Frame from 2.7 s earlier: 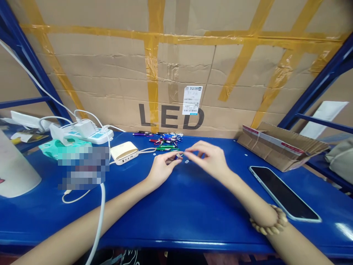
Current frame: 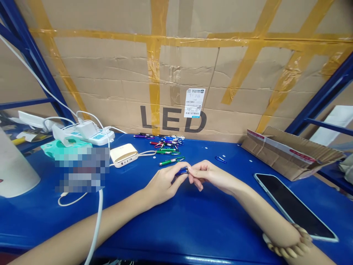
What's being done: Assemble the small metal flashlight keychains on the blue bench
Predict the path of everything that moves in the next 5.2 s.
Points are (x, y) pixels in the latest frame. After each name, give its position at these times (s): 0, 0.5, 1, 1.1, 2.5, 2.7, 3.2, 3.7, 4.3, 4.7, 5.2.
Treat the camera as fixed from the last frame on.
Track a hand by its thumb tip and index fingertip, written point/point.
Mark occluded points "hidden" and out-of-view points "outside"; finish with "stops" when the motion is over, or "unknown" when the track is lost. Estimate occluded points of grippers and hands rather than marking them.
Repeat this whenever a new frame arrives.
left hand: (185, 175)/(192, 169) (184, 167)/(184, 170) (182, 175)/(183, 174) (181, 175)/(182, 174) (177, 174)/(190, 171) (182, 174)/(191, 172) (183, 170)/(188, 170) (182, 174)/(188, 166) (182, 176)/(186, 171) (182, 175)/(188, 170) (181, 169)/(186, 167)
right hand: (186, 169)/(190, 185) (190, 169)/(187, 169) (189, 172)/(187, 176) (189, 172)/(187, 177) (183, 179)/(186, 183) (184, 174)/(189, 182) (187, 169)/(186, 171) (184, 172)/(185, 175) (184, 175)/(187, 178) (184, 175)/(189, 179) (184, 167)/(186, 169)

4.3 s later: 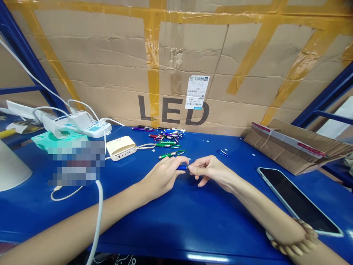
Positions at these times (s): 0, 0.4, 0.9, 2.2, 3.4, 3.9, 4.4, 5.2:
blue metal flashlight body: (182, 168) (184, 167) (181, 161) (180, 162) (177, 160) (179, 162) (180, 161) (178, 159)
small metal flashlight end cap: (188, 168) (189, 167) (187, 160) hidden (189, 171) (190, 173) (189, 158) (193, 155)
left hand: (183, 170)/(188, 165) (183, 169)/(189, 164) (182, 163)/(187, 160) (184, 163)/(187, 161) (184, 160)/(183, 157) (188, 167)/(186, 162) (189, 170)/(188, 161) (185, 162)/(186, 155)
right hand: (186, 170)/(188, 172) (185, 169)/(190, 174) (186, 161)/(187, 163) (187, 160)/(187, 164) (191, 174)/(187, 170) (190, 175)/(192, 172) (190, 160)/(190, 160) (195, 161)/(194, 156)

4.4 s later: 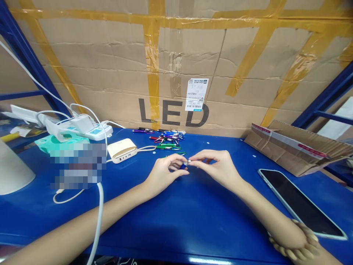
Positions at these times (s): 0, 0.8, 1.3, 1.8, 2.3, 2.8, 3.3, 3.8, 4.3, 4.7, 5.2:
blue metal flashlight body: (180, 163) (178, 161) (182, 161) (184, 162) (183, 165) (184, 167) (187, 170) (183, 164) (185, 169) (183, 165) (181, 170)
small metal flashlight end cap: (189, 160) (194, 157) (196, 155) (192, 160) (189, 162) (189, 166) (188, 165) (186, 163) (188, 168) stops
left hand: (189, 172)/(188, 163) (185, 164)/(186, 157) (184, 162)/(191, 159) (184, 164)/(191, 160) (186, 166)/(192, 162) (185, 169)/(193, 166) (181, 170)/(191, 170) (183, 165)/(188, 165) (181, 168)/(192, 165) (182, 167)/(189, 165) (185, 170)/(190, 170)
right hand: (190, 162)/(190, 162) (195, 163)/(195, 157) (196, 159)/(195, 156) (192, 161)/(189, 157) (191, 161)/(189, 164) (188, 166)/(189, 168) (186, 172)/(193, 178) (189, 164)/(188, 166) (187, 168)/(189, 172) (184, 167)/(188, 171) (192, 166)/(189, 171)

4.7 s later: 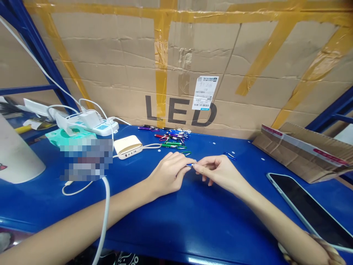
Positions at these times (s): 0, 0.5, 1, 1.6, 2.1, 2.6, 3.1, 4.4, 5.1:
blue metal flashlight body: (189, 165) (187, 169) (190, 170) (189, 167) (187, 167) (187, 169) (182, 183) (184, 172) (189, 164)
small metal flashlight end cap: (195, 169) (194, 170) (196, 171) hidden hidden (192, 169) (186, 180) (187, 170) hidden
left hand: (189, 166)/(196, 164) (191, 170)/(196, 170) (191, 171)/(198, 170) (190, 168)/(192, 169) (191, 168)/(197, 166) (191, 171)/(193, 173) (187, 183)/(183, 184) (187, 175)/(188, 176) (192, 166)/(198, 165)
right hand: (191, 167)/(194, 171) (199, 167)/(196, 171) (196, 168)/(198, 173) (192, 169)/(197, 173) (191, 166)/(196, 169) (193, 169)/(194, 170) (186, 180)/(189, 182) (187, 172)/(188, 170) (192, 165)/(192, 167)

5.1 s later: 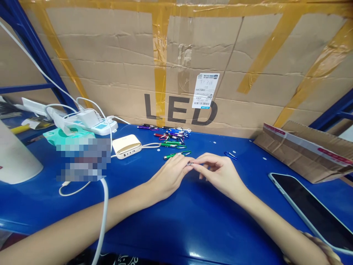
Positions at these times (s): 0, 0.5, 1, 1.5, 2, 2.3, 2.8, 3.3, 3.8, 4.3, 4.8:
blue metal flashlight body: (189, 164) (189, 167) (189, 170) (187, 173) (187, 172) (187, 164) (192, 171) (191, 168) (190, 164) (187, 164) (186, 160)
small metal flashlight end cap: hidden hidden hidden (191, 174) (191, 168) (191, 164) (195, 171) (195, 169) (195, 166) (195, 172) (197, 165)
left hand: (191, 166)/(197, 164) (188, 163)/(188, 173) (189, 164)/(192, 169) (181, 189)/(191, 170) (186, 184)/(193, 172) (185, 168)/(192, 165) (187, 171)/(196, 165) (182, 172)/(197, 168) (189, 167)/(196, 163) (188, 166)/(194, 163) (190, 162)/(193, 162)
right hand: (192, 165)/(192, 167) (194, 168)/(187, 166) (197, 169)/(189, 170) (193, 172)/(193, 175) (189, 172)/(194, 175) (192, 167)/(195, 168) (198, 167)/(196, 171) (191, 175)/(194, 180) (193, 163)/(197, 171) (191, 163)/(194, 166) (195, 171)/(194, 172)

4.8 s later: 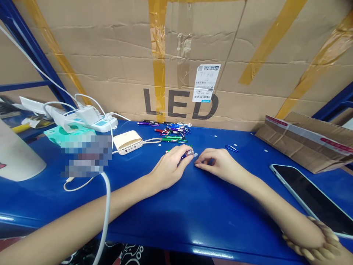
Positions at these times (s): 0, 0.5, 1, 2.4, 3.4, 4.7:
blue metal flashlight body: (188, 154) (190, 156) (191, 158) (192, 159) (192, 156) (193, 168)
small metal flashlight end cap: (198, 159) (200, 152) (195, 155) (199, 157) hidden (197, 168)
left hand: (191, 156)/(194, 155) (193, 158)/(196, 158) (194, 161)/(192, 169) (195, 163)/(200, 157) (192, 159)/(197, 153) (191, 169)/(193, 171)
right hand: (197, 165)/(195, 166) (202, 149)/(196, 148) (197, 156)/(194, 145) (201, 157)/(199, 157) (194, 158)/(200, 164) (197, 165)/(199, 170)

